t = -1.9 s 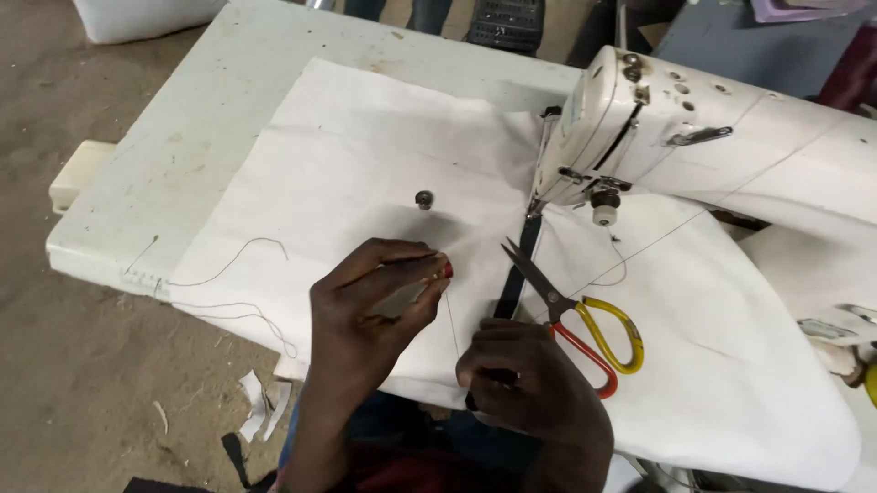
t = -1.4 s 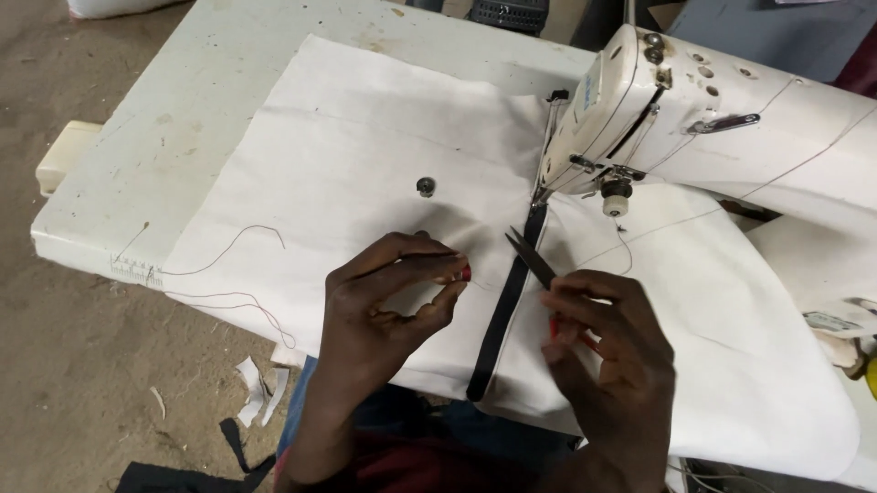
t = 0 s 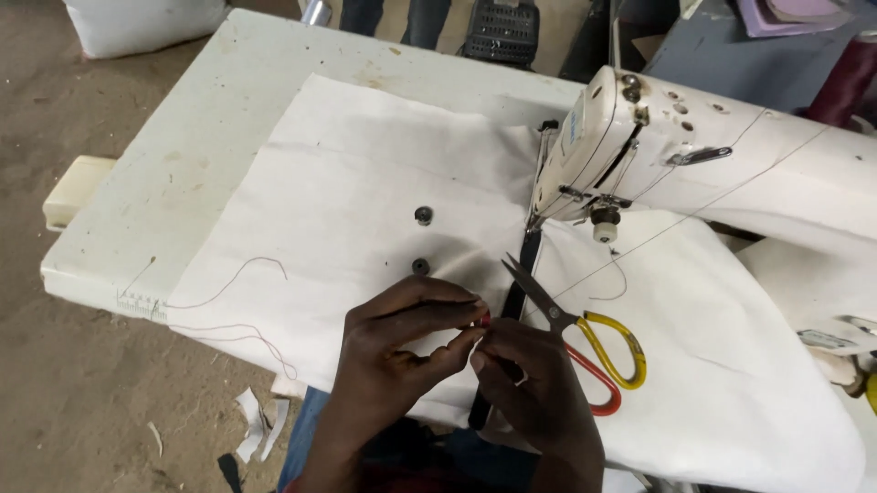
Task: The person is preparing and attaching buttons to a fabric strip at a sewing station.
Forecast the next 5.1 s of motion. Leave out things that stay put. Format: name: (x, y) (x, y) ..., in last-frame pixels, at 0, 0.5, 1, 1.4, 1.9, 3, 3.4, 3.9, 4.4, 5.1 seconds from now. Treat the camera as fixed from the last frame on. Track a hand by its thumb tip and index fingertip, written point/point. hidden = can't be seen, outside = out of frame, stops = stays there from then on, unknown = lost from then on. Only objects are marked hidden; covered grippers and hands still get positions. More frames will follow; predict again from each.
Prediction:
metal bobbin with red thread: (481, 322) (501, 377) (474, 315) (497, 358) (508, 358) (504, 386) (462, 329) (489, 332) (488, 353) (491, 346)
left hand: (481, 329)/(483, 313) (502, 387)/(506, 369) (476, 322)/(479, 311) (501, 366)/(501, 345) (508, 370)/(512, 354) (507, 398)/(512, 373) (463, 333)/(463, 315) (489, 340)/(496, 333) (491, 364)/(498, 340) (493, 352)/(499, 343)
right hand: (476, 354)/(465, 354) (511, 336)/(511, 356) (477, 360)/(488, 381) (503, 329)/(496, 345) (524, 336)/(521, 355) (518, 348)/(517, 366) (471, 360)/(480, 378) (503, 342)/(513, 359) (489, 329)/(489, 352) (502, 326)/(511, 353)

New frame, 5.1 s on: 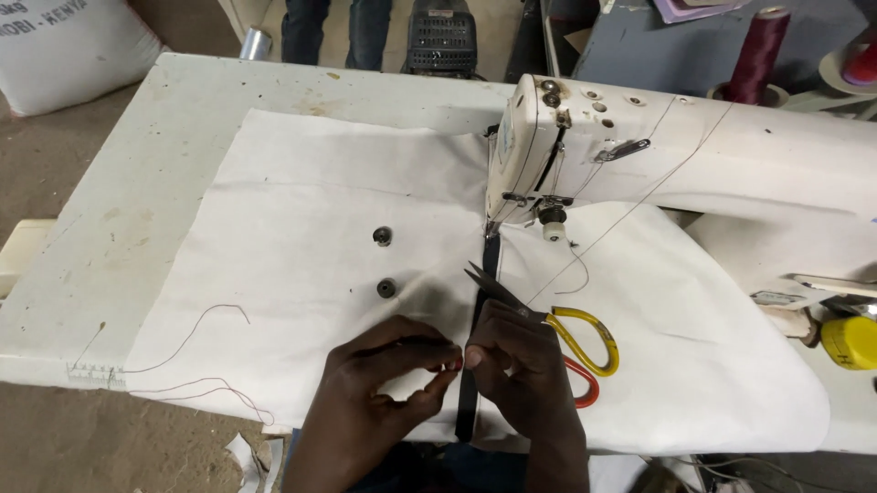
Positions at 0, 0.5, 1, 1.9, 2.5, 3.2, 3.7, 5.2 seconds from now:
metal bobbin with red thread: (452, 364) (443, 346) (460, 389) (454, 367) (448, 355) (453, 365) (456, 360) (465, 378)
left hand: (455, 370)/(459, 360) (441, 356)/(440, 333) (464, 399)/(465, 382) (455, 378)/(457, 353) (451, 366)/(447, 344) (453, 372)/(456, 357) (456, 367)/(460, 351) (465, 392)/(472, 370)
right hand: (463, 341)/(477, 366) (441, 360)/(450, 375) (469, 336)/(478, 360) (454, 338)/(466, 363) (447, 347)/(470, 365) (465, 362)/(479, 379) (474, 349)/(485, 373) (477, 352)/(485, 373)

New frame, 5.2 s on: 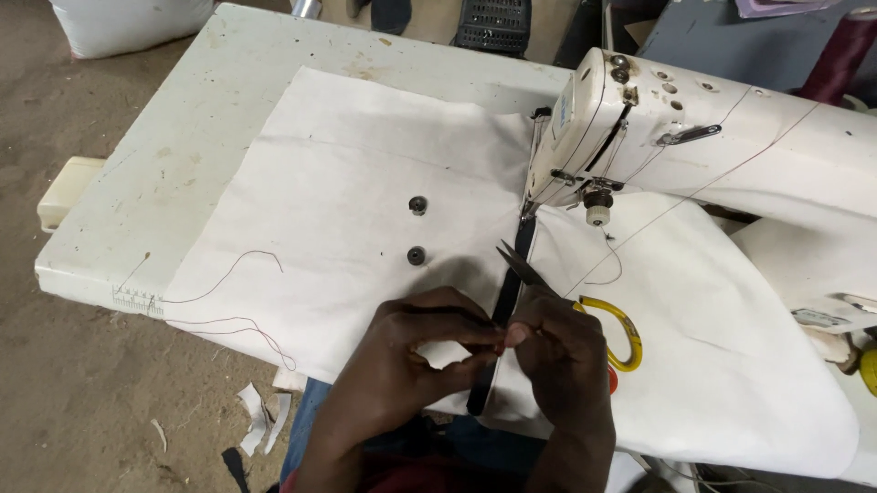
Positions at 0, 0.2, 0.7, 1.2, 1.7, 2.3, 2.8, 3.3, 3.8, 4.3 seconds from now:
metal bobbin with red thread: (499, 346) (503, 357) (516, 373) (509, 352) (469, 293) (477, 331) (501, 341) (488, 317) (477, 305) (478, 300)
left hand: (497, 360)/(507, 340) (509, 368)/(510, 342) (511, 383)/(523, 366) (511, 361)/(518, 353) (470, 300)/(476, 288) (476, 341)/(480, 310) (500, 352)/(508, 338) (483, 325)/(491, 309) (477, 313)/(484, 297) (481, 314)/(481, 290)
right hand: (510, 325)/(515, 347) (506, 314)/(508, 339) (526, 309)/(525, 334) (532, 316)/(538, 346) (478, 345)/(488, 363) (491, 325)/(495, 336) (536, 321)/(540, 348) (493, 336)/(500, 348) (474, 341)/(491, 363) (475, 329)/(497, 353)

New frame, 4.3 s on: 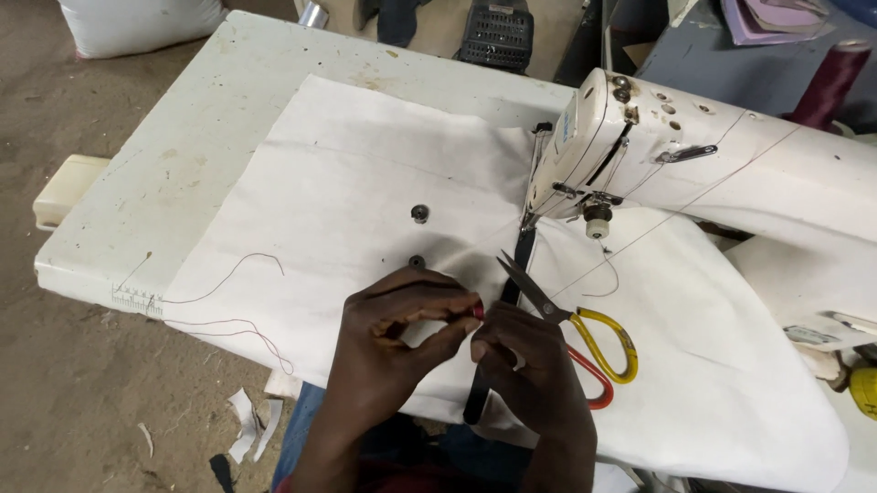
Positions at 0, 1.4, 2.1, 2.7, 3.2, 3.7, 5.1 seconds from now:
metal bobbin with red thread: (477, 311) (475, 314) (469, 296) (468, 289) (482, 318) (482, 324) (472, 382)
left hand: (479, 324)/(480, 301) (473, 325)/(483, 302) (482, 310)/(475, 287) (471, 301)/(475, 277) (485, 333)/(490, 307) (484, 337)/(487, 329) (478, 394)/(486, 364)
right hand: (473, 339)/(493, 364) (484, 310)/(481, 333) (494, 338)/(483, 348) (469, 330)/(472, 354) (487, 325)/(471, 330) (505, 322)/(507, 339) (489, 321)/(482, 339)

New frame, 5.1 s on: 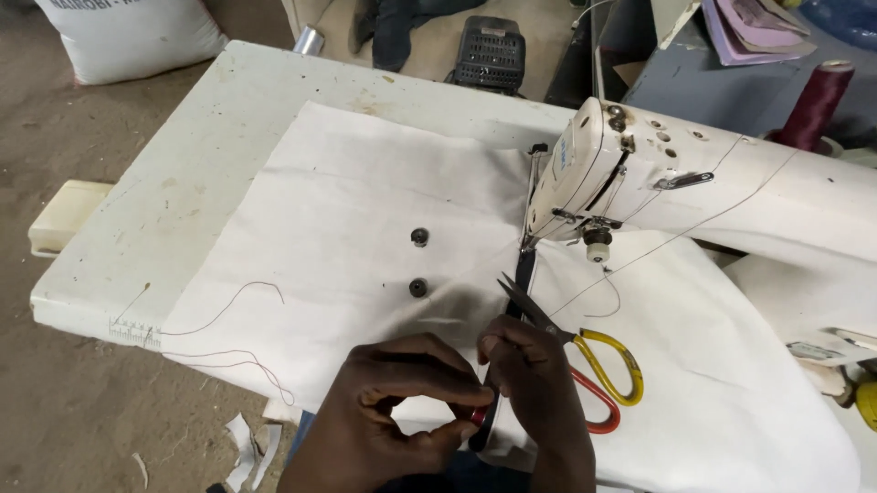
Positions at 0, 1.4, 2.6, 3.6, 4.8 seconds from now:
metal bobbin with red thread: (476, 415) (457, 342) (477, 353) (459, 342) (459, 334)
left hand: (482, 426)/(490, 397) (464, 346)/(467, 328) (478, 362)/(483, 342) (464, 352)/(463, 322) (464, 344)/(462, 324)
right hand: (490, 346)/(483, 364) (594, 384)/(587, 341) (480, 332)/(479, 327) (458, 351)/(481, 359) (474, 335)/(474, 340)

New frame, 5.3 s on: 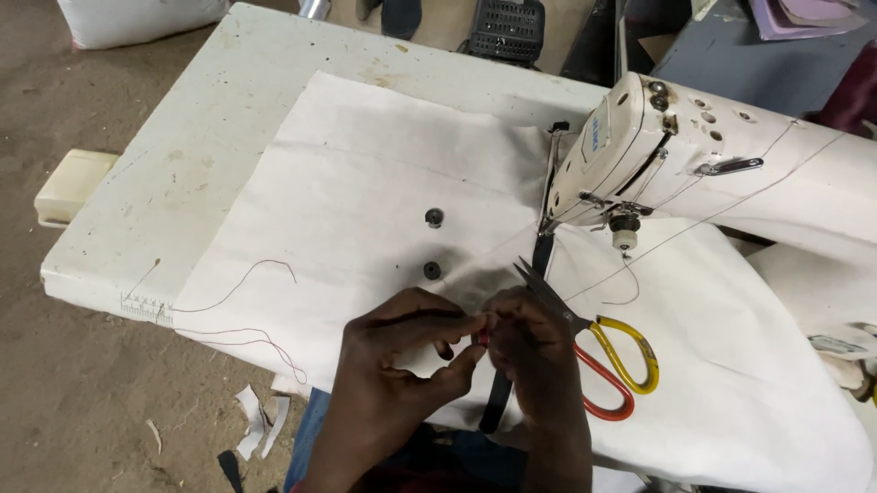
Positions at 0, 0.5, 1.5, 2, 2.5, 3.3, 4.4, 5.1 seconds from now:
metal bobbin with red thread: (482, 337) (470, 318) (486, 339) (493, 337) (453, 282) (469, 317) (451, 341) (484, 351)
left hand: (483, 348)/(486, 322) (471, 334)/(475, 297) (490, 351)/(495, 323) (500, 350)/(501, 334) (454, 292)/(456, 280) (473, 321)/(478, 309) (454, 348)/(459, 352) (480, 359)/(492, 354)
right hand: (494, 337)/(484, 316) (487, 314)/(485, 314) (499, 321)/(497, 322) (501, 310)/(499, 316) (486, 342)/(485, 344) (484, 312)/(480, 314) (488, 329)/(491, 329) (544, 297)/(539, 304)

